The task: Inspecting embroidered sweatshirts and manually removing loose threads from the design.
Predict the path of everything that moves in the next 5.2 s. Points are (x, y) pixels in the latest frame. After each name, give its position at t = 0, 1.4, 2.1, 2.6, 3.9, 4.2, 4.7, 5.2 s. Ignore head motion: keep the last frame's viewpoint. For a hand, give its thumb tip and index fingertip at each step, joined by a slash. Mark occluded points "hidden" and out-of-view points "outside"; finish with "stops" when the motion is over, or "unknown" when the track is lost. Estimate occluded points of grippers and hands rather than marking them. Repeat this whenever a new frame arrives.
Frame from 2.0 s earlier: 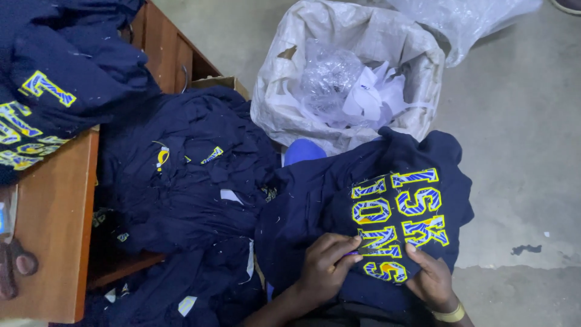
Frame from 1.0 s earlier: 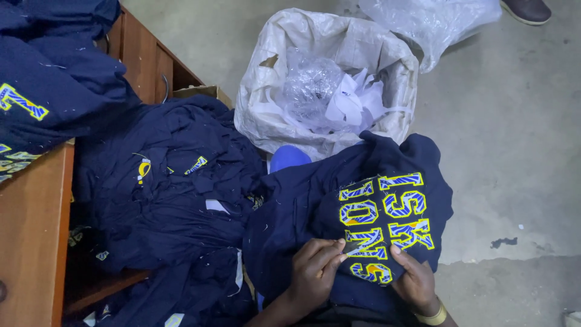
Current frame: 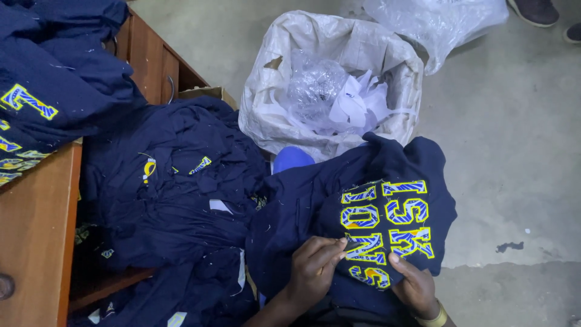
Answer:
purple thread snips: (346, 248) (361, 246) (358, 252) (356, 255) (350, 245) (350, 243) (345, 242) (354, 243)
left hand: (341, 253)/(345, 242) (359, 253)/(359, 238) (354, 260)/(360, 247) (361, 259)/(359, 241) (353, 250)/(349, 234) (351, 246)/(350, 234) (348, 245)/(347, 230) (355, 247)/(357, 232)
right hand: (394, 255)/(384, 236) (384, 275)/(378, 261) (409, 275)/(398, 262) (414, 254)/(392, 235) (404, 251)/(385, 236) (400, 251)/(383, 236) (401, 254)/(384, 235) (392, 248)/(374, 236)

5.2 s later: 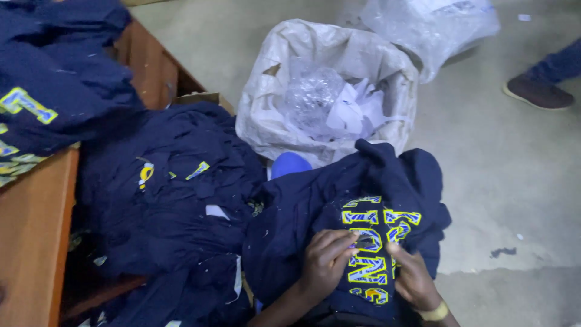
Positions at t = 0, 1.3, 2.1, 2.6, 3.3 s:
right hand: (391, 251)/(373, 240) (381, 270)/(373, 251) (382, 275)/(372, 262) (391, 274)/(377, 265) (394, 271)/(379, 257)

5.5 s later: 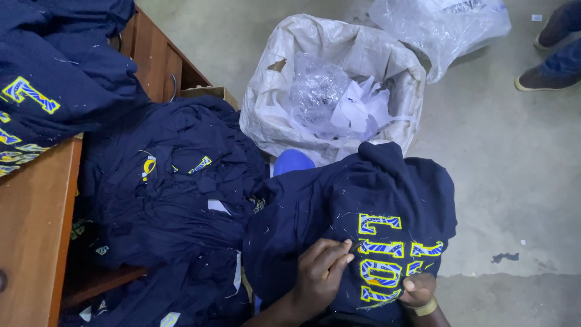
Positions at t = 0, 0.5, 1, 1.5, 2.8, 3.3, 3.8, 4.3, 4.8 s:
purple thread snips: (350, 251) (305, 231) (327, 266) (354, 258) (343, 254) (347, 261) (367, 269) (362, 272) (355, 262)
left hand: (349, 257)/(349, 243) (322, 231)/(325, 226) (355, 267)/(336, 266) (354, 262)/(350, 225) (349, 259)/(348, 243) (356, 269)/(355, 251) (369, 273)/(374, 257) (366, 279)/(370, 261) (360, 267)/(360, 250)

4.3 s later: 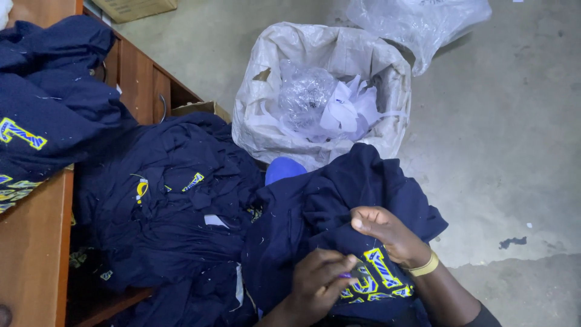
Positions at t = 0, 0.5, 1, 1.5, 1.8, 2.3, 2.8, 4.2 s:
purple thread snips: (349, 274) (340, 265) (341, 267) (346, 263) (337, 262) (344, 259) stops
left hand: (354, 281)/(354, 262) (346, 270)/(343, 253) (346, 270)/(343, 253) (345, 269)/(344, 256) (342, 266)/(338, 252) (342, 265)/(340, 252) stops

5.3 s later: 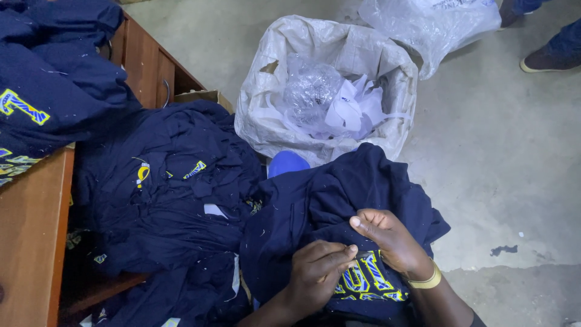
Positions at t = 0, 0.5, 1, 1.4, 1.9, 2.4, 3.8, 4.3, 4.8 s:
purple thread snips: (355, 258) (358, 258) (343, 259) (351, 256) (353, 255) (333, 243) (348, 260) (347, 264) (329, 266)
left hand: (352, 263)/(355, 251) (352, 263)/(356, 252) (347, 264)/(346, 248) (349, 261)/(350, 248) (349, 259)/(351, 247) (350, 249)/(345, 227) (350, 267)/(349, 253) (352, 268)/(351, 252) (346, 269)/(343, 249)
right hand: (355, 220)/(367, 238) (352, 223)/(367, 241) (359, 218)/(371, 234) (359, 217)/(366, 230) (359, 215)/(364, 229) (375, 255)/(374, 259) (386, 223)/(370, 232) (389, 223)/(379, 235) (393, 226)/(375, 232)

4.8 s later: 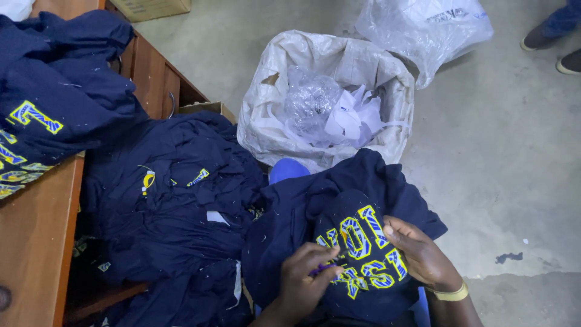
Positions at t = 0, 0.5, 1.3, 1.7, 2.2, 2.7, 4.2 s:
navy sweatshirt with ISK LIONS embroidery: (348, 236) (350, 237) (348, 236) (348, 238) (357, 233) (369, 228) (358, 233)
purple thread snips: (325, 267) (342, 260) (343, 260) (309, 227) (300, 224) (296, 245) (302, 239)
left hand: (341, 270)/(338, 250) (338, 267)/(341, 254) (338, 267)/(344, 256) (325, 233)/(325, 212) (320, 226)/(324, 220) (325, 248)/(324, 227) (322, 233)/(321, 240)
right hand: (386, 227)/(370, 234) (384, 229)/(361, 229) (384, 230)/(362, 230) (369, 244)/(375, 260) (428, 217)/(420, 237) (433, 243)/(432, 240) (438, 228)/(429, 221)

